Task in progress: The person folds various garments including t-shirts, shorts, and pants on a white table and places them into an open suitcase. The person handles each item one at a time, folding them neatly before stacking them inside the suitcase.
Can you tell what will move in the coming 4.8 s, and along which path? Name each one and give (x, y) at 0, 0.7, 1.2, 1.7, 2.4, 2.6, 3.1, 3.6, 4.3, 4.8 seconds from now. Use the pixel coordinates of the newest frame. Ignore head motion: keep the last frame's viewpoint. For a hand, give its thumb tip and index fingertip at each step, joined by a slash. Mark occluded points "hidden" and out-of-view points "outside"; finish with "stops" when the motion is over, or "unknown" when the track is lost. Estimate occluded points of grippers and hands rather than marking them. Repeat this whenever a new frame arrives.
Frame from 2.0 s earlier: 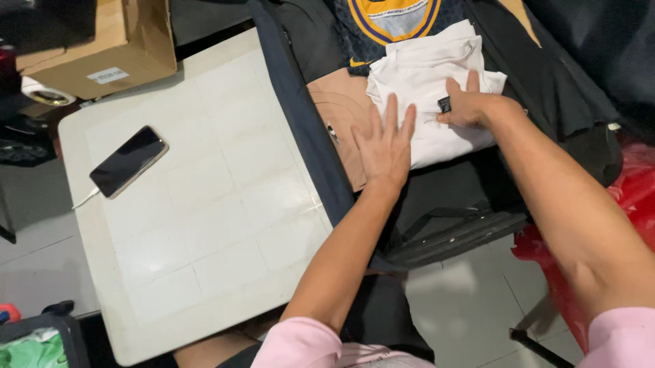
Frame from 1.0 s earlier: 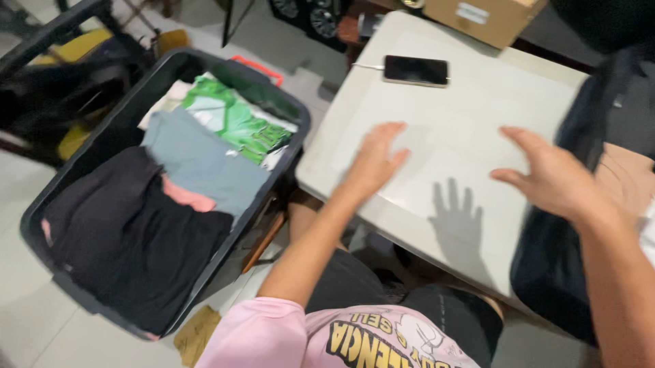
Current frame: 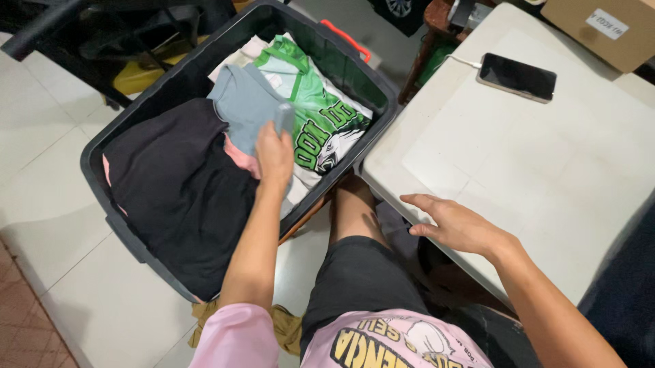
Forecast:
blue-grey t-shirt: (254, 110) (558, 171) (487, 179) (473, 191) (461, 197) (465, 194) (489, 200) (503, 202) outside outside
left hand: (285, 127)/(276, 120) (517, 65)/(536, 63) (402, 191)/(389, 175) (431, 203)/(416, 163) (409, 209)/(390, 194) (425, 219)/(397, 197) (467, 222)/(456, 200) (508, 193)/(493, 188) outside outside/(639, 237)
right hand: (409, 231)/(401, 195) (560, 201)/(535, 187) (566, 241)/(586, 233) (472, 196)/(450, 188) (452, 193)/(474, 163) (438, 203)/(458, 170) (484, 194)/(509, 169) (528, 197)/(529, 189) outside outside

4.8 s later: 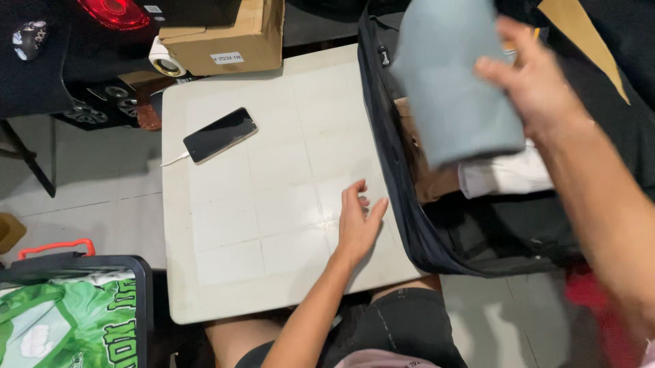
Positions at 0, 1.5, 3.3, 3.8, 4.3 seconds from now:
blue-grey t-shirt: (457, 77) hidden hidden (373, 84) (373, 84)
green and white jersey: (70, 325) (70, 325) (241, 161) (290, 209) (286, 221)
left hand: (384, 201)/(365, 182) (224, 217)/(214, 207) (164, 320)/(168, 304) (204, 272)/(229, 252) (172, 290)/(184, 266)
right hand: (478, 72)/(486, 33) (352, 93)/(349, 80) (236, 92)/(237, 91) (220, 255)/(215, 238) (242, 263)/(233, 255)

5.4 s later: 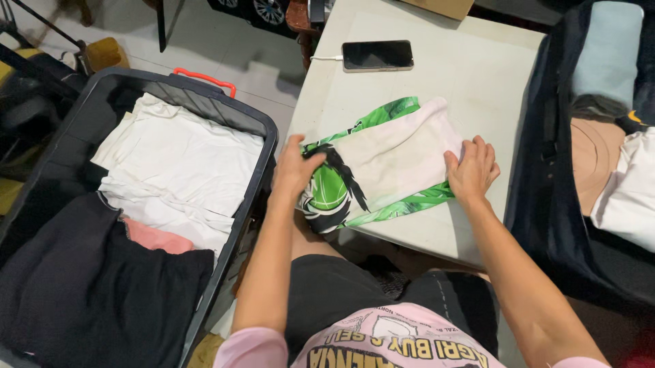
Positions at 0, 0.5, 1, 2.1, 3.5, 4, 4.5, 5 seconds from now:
green and white jersey: (381, 164) (406, 160) (388, 164) (409, 161) (405, 178) (413, 176) (491, 174) (606, 206)
left hand: (319, 157)/(302, 135) (349, 158)/(348, 139) (304, 150)/(296, 150) (359, 175)/(336, 161) (390, 175)/(367, 170) (429, 169)/(424, 163) (489, 168)/(495, 148) (588, 175)/(599, 164)
right hand: (447, 156)/(466, 142) (471, 145)/(485, 136) (463, 142)/(472, 135) (402, 176)/(408, 158) (426, 168)/(440, 150) (431, 172)/(450, 154) (503, 175)/(531, 147) (636, 219)/(610, 189)

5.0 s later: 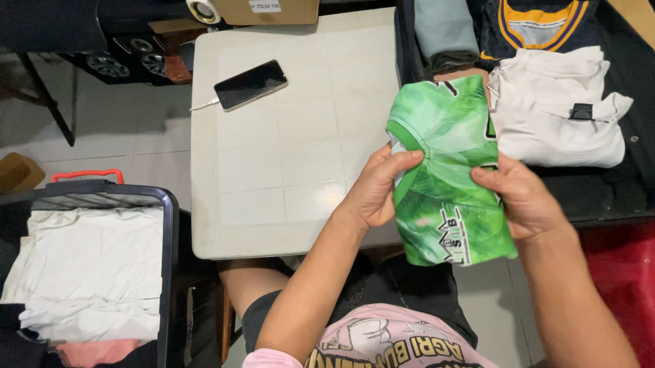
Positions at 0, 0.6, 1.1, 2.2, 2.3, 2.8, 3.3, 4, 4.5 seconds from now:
green and white jersey: (448, 172) (554, 64) (455, 116) stops
plain white t-shirt: (90, 261) (90, 261) (90, 261) (90, 261) (90, 261) (90, 261) (78, 255) (48, 262) (111, 267)
left hand: (417, 152)/(432, 135) (346, 185)/(352, 190) (327, 201)/(333, 204) (145, 263)/(132, 251) (164, 276)/(157, 258) (166, 266)/(157, 254) (144, 258)/(146, 260) (89, 257)/(85, 257) (117, 217)/(111, 199)
right hand: (477, 173)/(457, 150) (587, 35)/(592, 9) (470, 102)/(494, 69) (256, 262)/(243, 241) (244, 265)/(232, 245) (243, 257)/(231, 233) (241, 258)/(231, 232) (243, 261)/(235, 234) (168, 275)/(172, 207)

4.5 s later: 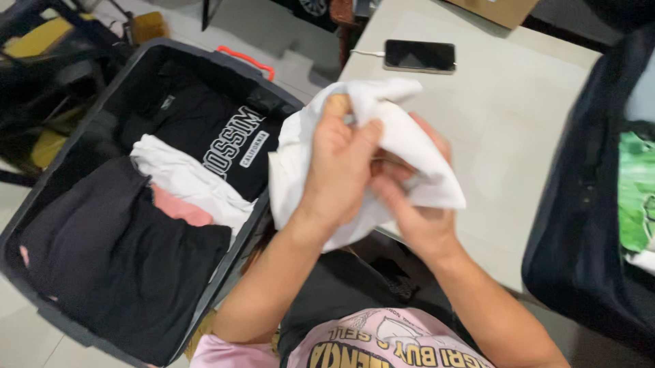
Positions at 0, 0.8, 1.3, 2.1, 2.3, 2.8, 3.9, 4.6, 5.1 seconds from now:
plain white t-shirt: (358, 158) (468, 165) (439, 165) (432, 183) (429, 186) (430, 188) (436, 164) (442, 167) (443, 163)
left hand: (374, 116)/(372, 97) (438, 104)/(436, 94) (396, 231)/(406, 221) (377, 176)/(369, 166) (395, 153)/(373, 139) (402, 134)/(381, 125) (422, 102)/(416, 84) (407, 248)/(422, 220) (377, 215)/(383, 208)
right hand: (372, 192)/(404, 133) (540, 102)/(542, 82) (482, 230)/(464, 214) (502, 189)/(498, 185) (469, 161)/(479, 156) (469, 152)/(469, 152) (492, 141)/(512, 126) (454, 247)/(462, 213) (452, 250)/(456, 235)

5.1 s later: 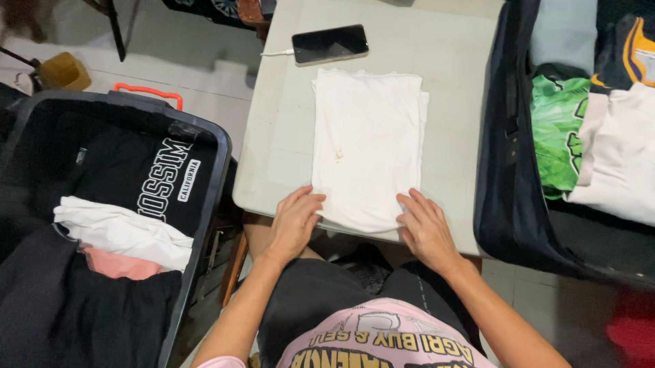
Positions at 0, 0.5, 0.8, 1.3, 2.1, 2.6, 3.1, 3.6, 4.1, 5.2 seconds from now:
plain white t-shirt: (368, 150) (359, 158) (359, 156) (357, 191) (362, 174) (573, 102) (565, 118) (563, 129) stops
black Mossimo t-shirt: (128, 169) (128, 169) (128, 169) (128, 169) (128, 169) (128, 169) (128, 169) (128, 169) (128, 169) (289, 158)
left hand: (317, 217)/(322, 209) (306, 171)/(307, 169) (323, 174)/(301, 149) (282, 174)/(271, 166) (319, 185)/(308, 179) (366, 178)/(356, 167) (375, 187)/(367, 177) (316, 175)/(312, 164) (211, 215)/(194, 192) (315, 234)/(307, 199)
right hand: (399, 231)/(398, 216) (411, 165)/(410, 157) (362, 213)/(361, 179) (366, 219)/(358, 205) (370, 189)/(362, 163) (614, 98)/(606, 81) (588, 116)/(617, 103) (528, 139)/(526, 112) (418, 119)/(411, 93) (326, 142)/(317, 131)

